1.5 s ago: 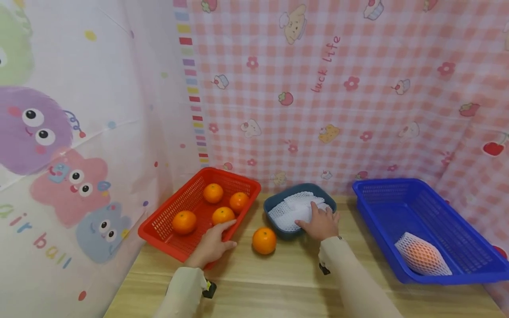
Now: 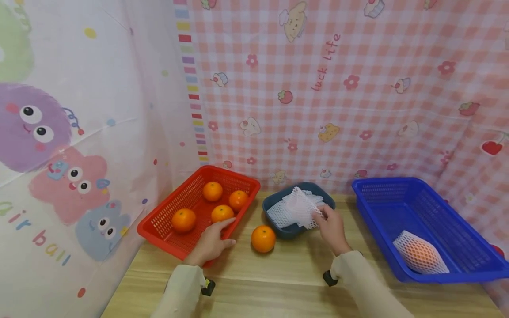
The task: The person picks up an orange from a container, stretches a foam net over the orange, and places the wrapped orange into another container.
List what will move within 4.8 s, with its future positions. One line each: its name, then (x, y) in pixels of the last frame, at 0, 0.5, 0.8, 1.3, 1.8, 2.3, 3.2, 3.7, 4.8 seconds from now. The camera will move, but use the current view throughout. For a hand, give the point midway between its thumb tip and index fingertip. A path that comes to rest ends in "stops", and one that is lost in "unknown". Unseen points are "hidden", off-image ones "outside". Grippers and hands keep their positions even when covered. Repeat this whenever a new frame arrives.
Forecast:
orange: (263, 238) (263, 238) (263, 238) (263, 238) (263, 238) (263, 238) (263, 238) (266, 238) (269, 225)
white foam net: (302, 208) (291, 233) (284, 236) (277, 245) (278, 247) (278, 249) (280, 247) (286, 245) (287, 246)
left hand: (235, 226) (243, 219) (262, 222) (268, 235) (274, 239) (277, 239) (280, 232) (266, 223) (265, 218)
right hand: (309, 210) (299, 232) (292, 234) (282, 239) (273, 225) (283, 236) (279, 239) (284, 239) (286, 240)

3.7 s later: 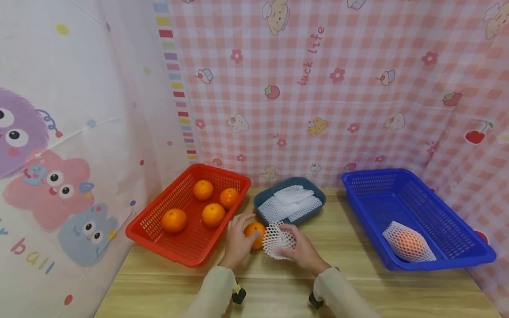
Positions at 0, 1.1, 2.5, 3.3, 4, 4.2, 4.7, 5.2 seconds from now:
orange: (255, 235) (258, 222) (270, 239) (273, 236) (268, 234) stops
white foam net: (278, 241) (279, 242) (276, 238) (273, 234) (266, 229) stops
left hand: (257, 220) (256, 215) (268, 227) (263, 222) stops
right hand: (276, 235) (277, 236) (282, 229) (280, 223) (278, 232) (275, 236) (275, 228) (274, 232)

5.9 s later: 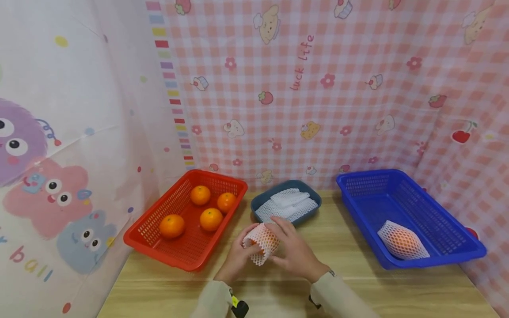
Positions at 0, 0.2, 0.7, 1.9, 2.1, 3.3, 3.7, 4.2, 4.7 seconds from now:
orange: (266, 241) (266, 248) (269, 249) (287, 250) (301, 244) (390, 227) (391, 226) (391, 226) (393, 236)
white foam net: (262, 243) (263, 250) (268, 249) (286, 250) (301, 244) (391, 226) (390, 224) (389, 224) (388, 234)
left hand: (259, 231) (263, 235) (261, 233) (224, 226) stops
right hand: (265, 236) (264, 242) (267, 244) (285, 244) (298, 239) (387, 215) (385, 215) (381, 222) (374, 231)

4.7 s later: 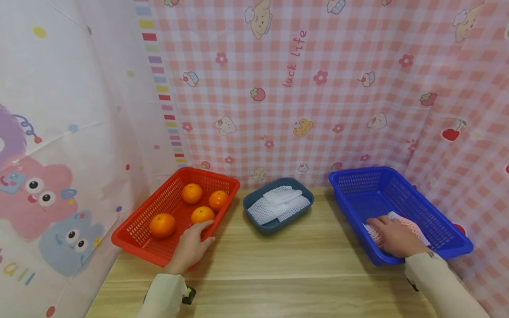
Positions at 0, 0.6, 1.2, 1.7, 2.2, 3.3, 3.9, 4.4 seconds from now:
orange: (383, 234) (393, 239) stops
white foam net: (379, 232) (392, 239) stops
orange: (203, 216) (203, 216) (203, 216) (203, 216) (203, 216) (205, 216) (200, 197) (225, 197)
left hand: (216, 226) (216, 226) (216, 226) (215, 224) (200, 202) (209, 212) (207, 192) (230, 191)
right hand: (366, 228) (357, 215) (344, 214) stops

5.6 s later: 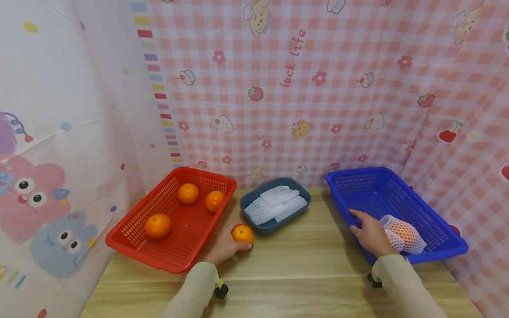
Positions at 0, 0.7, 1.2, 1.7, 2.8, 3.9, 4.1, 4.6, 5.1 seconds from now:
white foam net: (279, 196) (279, 196) (279, 196) (279, 196) (279, 197) (281, 192) (284, 192) (279, 211) (274, 232)
left hand: (246, 229) (244, 222) (225, 211) (214, 219) (215, 221) (215, 221) (215, 220) (216, 220) (222, 213)
right hand: (344, 215) (343, 215) (343, 215) (343, 215) (277, 201) (275, 196) (281, 193) (281, 210) (279, 223)

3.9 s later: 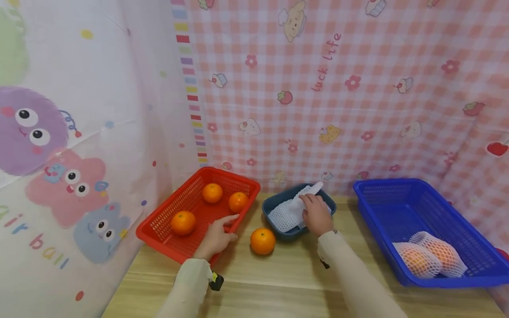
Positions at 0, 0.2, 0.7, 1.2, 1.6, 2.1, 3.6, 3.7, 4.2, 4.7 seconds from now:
white foam net: (305, 197) (308, 197) (304, 217) (298, 238) (293, 239) (293, 241) (289, 245) stops
left hand: (238, 222) (238, 221) (238, 221) (245, 215) (284, 225) (284, 231) (285, 232) (284, 232) (280, 229) (265, 226)
right hand: (299, 201) (305, 198) (305, 216) (303, 230) (297, 231) (295, 232) (295, 231) (291, 232) (283, 233) (287, 239)

